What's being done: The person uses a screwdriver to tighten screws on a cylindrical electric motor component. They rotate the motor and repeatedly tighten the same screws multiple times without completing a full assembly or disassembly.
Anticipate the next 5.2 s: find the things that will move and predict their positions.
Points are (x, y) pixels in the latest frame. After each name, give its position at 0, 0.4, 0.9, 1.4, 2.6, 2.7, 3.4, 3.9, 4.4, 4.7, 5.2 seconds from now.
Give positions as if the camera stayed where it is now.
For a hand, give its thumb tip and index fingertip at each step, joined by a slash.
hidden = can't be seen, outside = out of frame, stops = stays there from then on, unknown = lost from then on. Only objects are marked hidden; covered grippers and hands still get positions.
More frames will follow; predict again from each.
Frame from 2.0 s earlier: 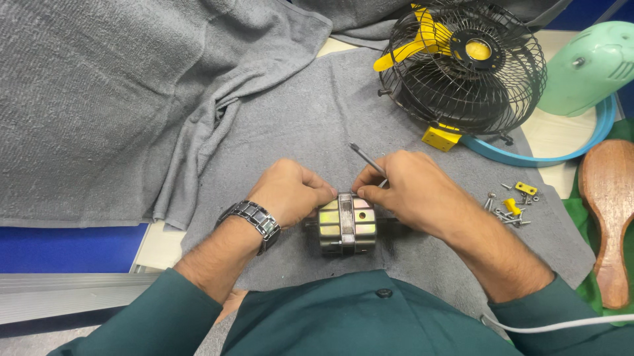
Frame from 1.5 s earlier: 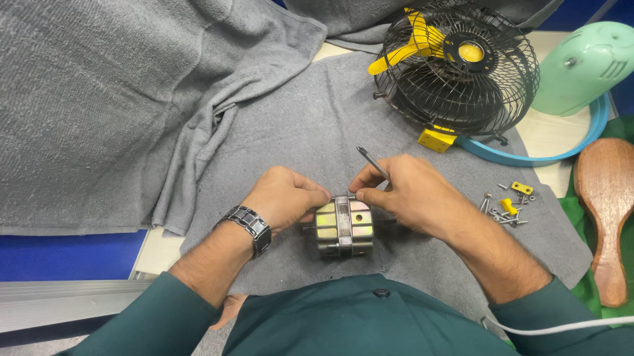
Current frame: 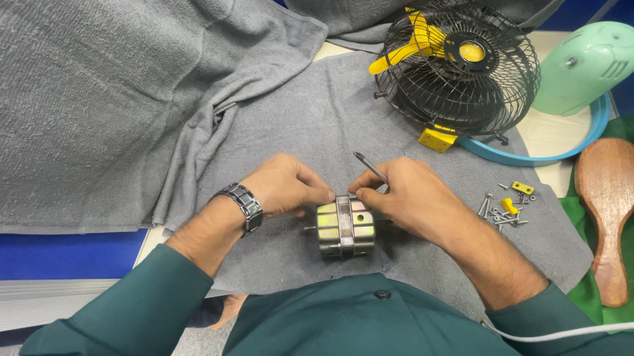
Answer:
black-handled screwdriver: (396, 190) (396, 191) (396, 191) (397, 190) (400, 192) (411, 197) (416, 187) (432, 193) (427, 195) stops
right hand: (357, 196)/(357, 193) (362, 193)/(364, 191) (357, 193)/(368, 198) (358, 193)/(368, 197) (363, 197)/(366, 198) (373, 188)/(366, 200) (415, 200)/(404, 181) (422, 210)/(420, 186) (416, 213)/(415, 189) stops

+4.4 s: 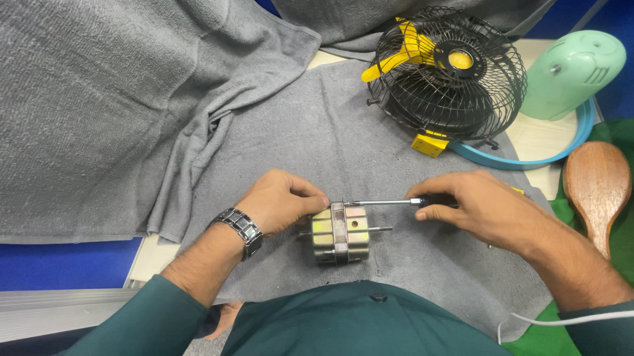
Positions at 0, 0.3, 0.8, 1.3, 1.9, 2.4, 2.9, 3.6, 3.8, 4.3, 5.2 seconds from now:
right hand: (409, 219)/(407, 194) (410, 220)/(408, 196) (408, 219)/(406, 198) (409, 219)/(407, 197) (410, 221)/(408, 199) (412, 222)/(410, 205) (426, 220)/(408, 189) (423, 221)/(411, 192) (422, 220)/(413, 190) (439, 222)/(433, 196) (445, 216)/(447, 204)

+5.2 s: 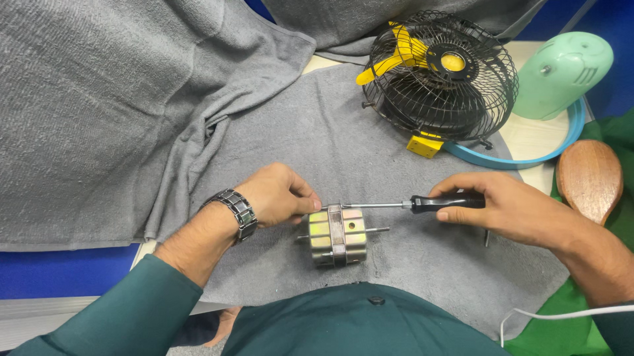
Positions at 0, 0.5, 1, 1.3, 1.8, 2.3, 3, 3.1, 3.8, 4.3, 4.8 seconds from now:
right hand: (441, 217)/(443, 206) (447, 204)/(440, 191) (442, 213)/(445, 196) (445, 205)/(441, 203) (449, 200)/(442, 199) (449, 201)/(442, 200) (449, 208)/(441, 195) (448, 211)/(441, 196) (454, 218)/(449, 199) (455, 205)/(446, 202) (452, 220)/(450, 204)

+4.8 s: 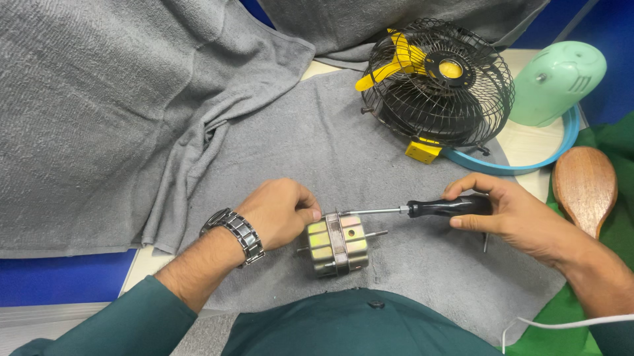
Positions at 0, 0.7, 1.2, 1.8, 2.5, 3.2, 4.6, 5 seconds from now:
black-handled screwdriver: (412, 209) (413, 204) (412, 204) (411, 203) (413, 206) (402, 217) stops
left hand: (317, 213)/(315, 214) (318, 212)/(315, 213) (313, 212)/(312, 209) (317, 210)/(314, 208) (317, 212)/(316, 210) (312, 213)/(310, 211) (325, 228)/(321, 217) (326, 227)/(318, 215)
right hand: (448, 222)/(445, 205) (458, 209)/(452, 194) (459, 185)/(451, 198) (457, 216)/(455, 199) (466, 194)/(454, 200) (404, 208)/(397, 185) (343, 212)/(343, 211) (341, 213)/(346, 213)

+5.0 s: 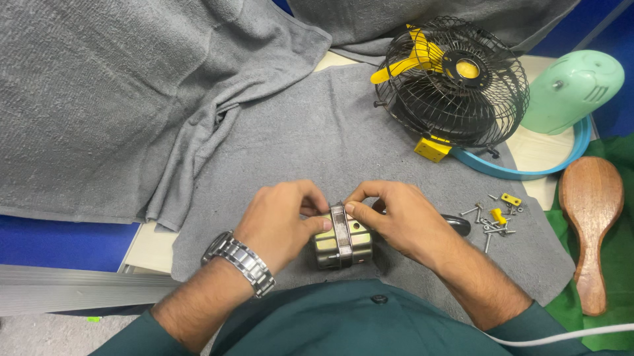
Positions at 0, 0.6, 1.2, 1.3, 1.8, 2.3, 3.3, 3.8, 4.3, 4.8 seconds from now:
black-handled screwdriver: (410, 219) (410, 219) (410, 219) (410, 219) (399, 215) (422, 207) (420, 204) (429, 216) (421, 248) (426, 248)
left hand: (330, 221)/(323, 208) (326, 224)/(320, 210) (323, 208)/(319, 207) (319, 208)/(314, 211) (322, 204)/(320, 201) (335, 230)/(322, 208) (332, 230)/(321, 213) (334, 215)/(332, 194) (338, 203)/(333, 198) (347, 212)/(333, 199)
right hand: (346, 208)/(350, 209) (348, 208)/(350, 209) (346, 208)/(347, 210) (347, 208)/(348, 209) (424, 226)/(426, 209) (436, 218)/(436, 205) (434, 214)/(433, 197) (442, 225)/(441, 213) (436, 276)/(435, 251) (437, 273)/(438, 250)

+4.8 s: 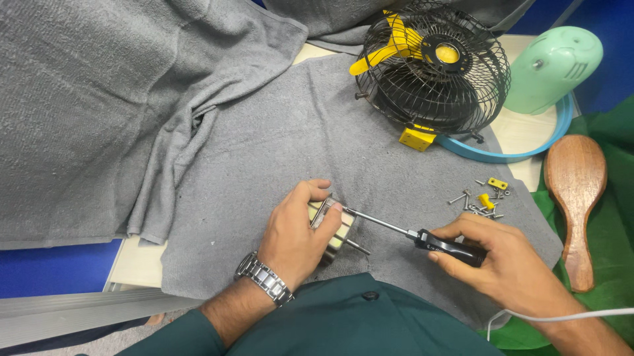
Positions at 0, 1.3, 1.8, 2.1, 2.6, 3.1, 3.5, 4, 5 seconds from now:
cylindrical metal electric motor: (325, 228) (312, 231) (313, 232) (315, 237) (318, 238) (319, 225) (320, 220) (311, 218) (309, 237)
black-handled screwdriver: (418, 237) (404, 229) (405, 229) (405, 230) (408, 231) (411, 236) (404, 242) (401, 232) (398, 235)
left hand: (337, 207)/(322, 194) (310, 193)/(308, 194) (305, 197)/(310, 192) (308, 201)/(308, 198) (328, 229)/(309, 200) (326, 217)/(316, 191) (314, 184)/(320, 179) (314, 185)/(318, 183) (301, 200)/(300, 196)
right hand: (432, 260)/(433, 237) (414, 249)/(413, 217) (415, 249)/(411, 222) (414, 243)/(404, 227) (417, 242)/(407, 231) (424, 253)/(421, 236) (410, 261)/(408, 242) (407, 247)/(403, 229) (404, 250)/(402, 240)

